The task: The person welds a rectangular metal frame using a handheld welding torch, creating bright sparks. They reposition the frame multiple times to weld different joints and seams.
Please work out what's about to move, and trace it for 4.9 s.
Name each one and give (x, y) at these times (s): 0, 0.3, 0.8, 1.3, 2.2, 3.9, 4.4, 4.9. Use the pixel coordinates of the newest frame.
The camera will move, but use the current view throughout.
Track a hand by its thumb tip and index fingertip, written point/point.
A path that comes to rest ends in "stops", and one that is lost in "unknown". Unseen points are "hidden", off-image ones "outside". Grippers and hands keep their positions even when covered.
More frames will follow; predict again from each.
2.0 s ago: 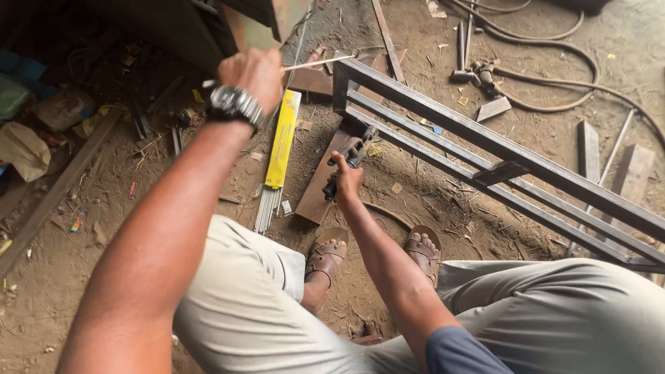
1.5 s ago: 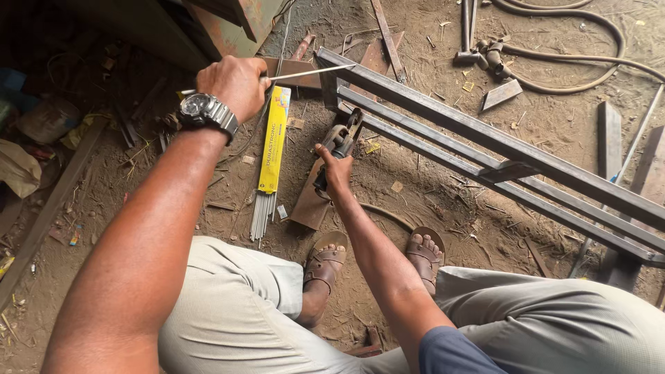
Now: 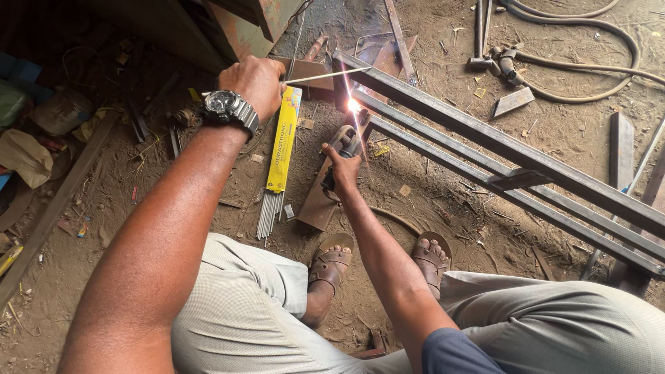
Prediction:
rectangular metal frame: (511, 171) (511, 171) (511, 171) (511, 171) (511, 171) hidden (531, 164) (492, 176)
welding torch (electrode holder) with cable: (344, 151) (345, 150) (343, 150) (345, 148) (343, 181) outside hidden hidden
thin welding rod: (315, 78) (314, 77) (311, 78) (308, 79) (301, 83) hidden (610, 144) (610, 144)
right hand: (323, 145)/(339, 150) (322, 144)/(340, 152) (321, 143)/(335, 150) (320, 145)/(337, 142) (313, 179)/(341, 180) outside outside outside

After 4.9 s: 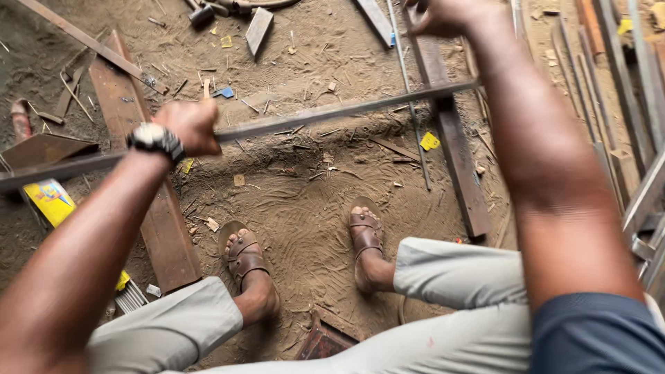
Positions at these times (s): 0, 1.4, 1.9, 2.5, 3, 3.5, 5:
rectangular metal frame: (281, 123) (288, 110) (290, 117) (282, 104) (290, 111) stops
thin welding rod: (244, 73) (244, 73) (244, 73) (244, 73) (250, 89) (256, 83) (250, 62)
left hand: (212, 149)/(200, 128) (231, 139)/(227, 141) (230, 145)/(227, 148) (203, 105)/(199, 88) (208, 107)/(190, 98) (202, 126)/(183, 107) (216, 125)/(189, 100)
right hand: (411, 40)/(410, 6) (386, 64)/(382, 58) (378, 84)/(376, 76) (389, 79)/(368, 47) (502, 291)/(519, 288) (469, 280)/(479, 288) (557, 101)/(617, 66)

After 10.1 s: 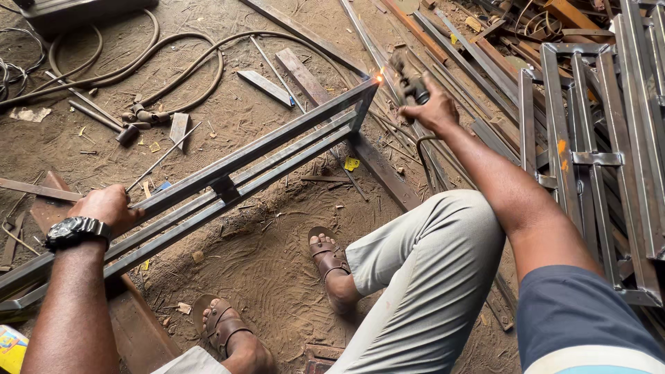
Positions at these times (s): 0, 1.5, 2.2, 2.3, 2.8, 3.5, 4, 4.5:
welding torch (electrode holder) with cable: (410, 85) (358, 148) (360, 150) (359, 149) (360, 150) (360, 149) (361, 147) (367, 179)
thin welding rod: (158, 161) (152, 173) (153, 174) (153, 173) (153, 173) (154, 177) (152, 175) (158, 169)
left hand: (146, 215)/(127, 205) (137, 225)/(112, 223) (140, 223)/(112, 222) (139, 222)/(112, 222) (138, 222)/(114, 219) (138, 224)/(115, 223) (135, 223)/(113, 220) (135, 209)/(116, 214)
right hand: (402, 112)/(430, 71) (359, 163)/(366, 140) (359, 165)/(367, 143) (359, 165)/(368, 145) (355, 163)/(368, 145) (358, 164)/(368, 145) (358, 161)/(369, 143) (376, 181)/(384, 168)

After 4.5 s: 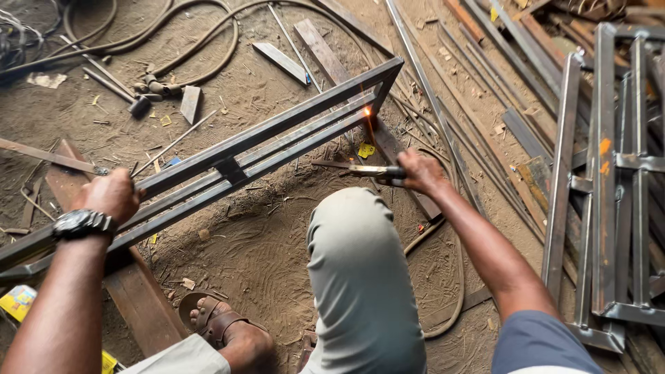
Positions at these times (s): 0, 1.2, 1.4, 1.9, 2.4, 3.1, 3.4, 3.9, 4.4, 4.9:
rectangular metal frame: (226, 167) (175, 199) (165, 221) (160, 222) (159, 221) (157, 222) (165, 213) (185, 191) hidden hidden
welding torch (electrode holder) with cable: (384, 172) outside outside outside outside outside outside outside outside outside
left hand: (143, 189)/(124, 192) (67, 204)/(70, 194) (41, 197)/(10, 174) (37, 207)/outside (44, 210)/(12, 194) (47, 217)/(22, 201) (85, 221)/(70, 205) (188, 250)/(184, 237) unknown
right hand: (393, 175)/(404, 163) outside outside (3, 301)/outside (6, 301)/outside (7, 301)/outside (3, 304)/outside outside outside outside

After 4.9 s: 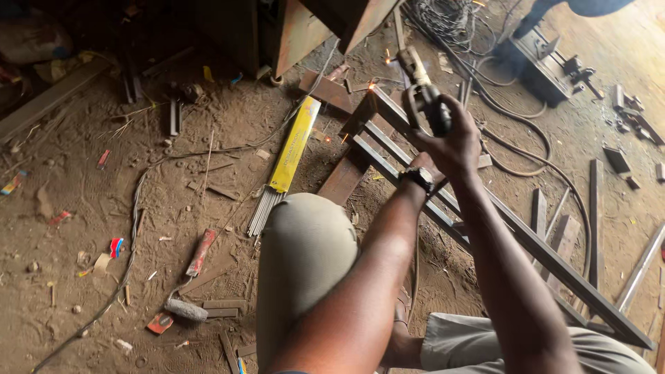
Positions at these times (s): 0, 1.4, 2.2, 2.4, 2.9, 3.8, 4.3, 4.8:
rectangular metal frame: hidden (505, 208) (488, 204) (488, 204) (488, 204) (488, 205) (488, 207) (500, 214)
welding torch (electrode holder) with cable: (423, 93) (384, 170) (381, 164) (382, 164) (382, 165) (384, 164) (384, 164) (374, 208)
right hand: (409, 136)/(442, 96) (363, 164)/(358, 167) (355, 155)/(351, 159) (355, 155)/(350, 159) (357, 157)/(351, 162) (361, 157)/(354, 163) (365, 154)/(357, 162) (373, 206)/(371, 208)

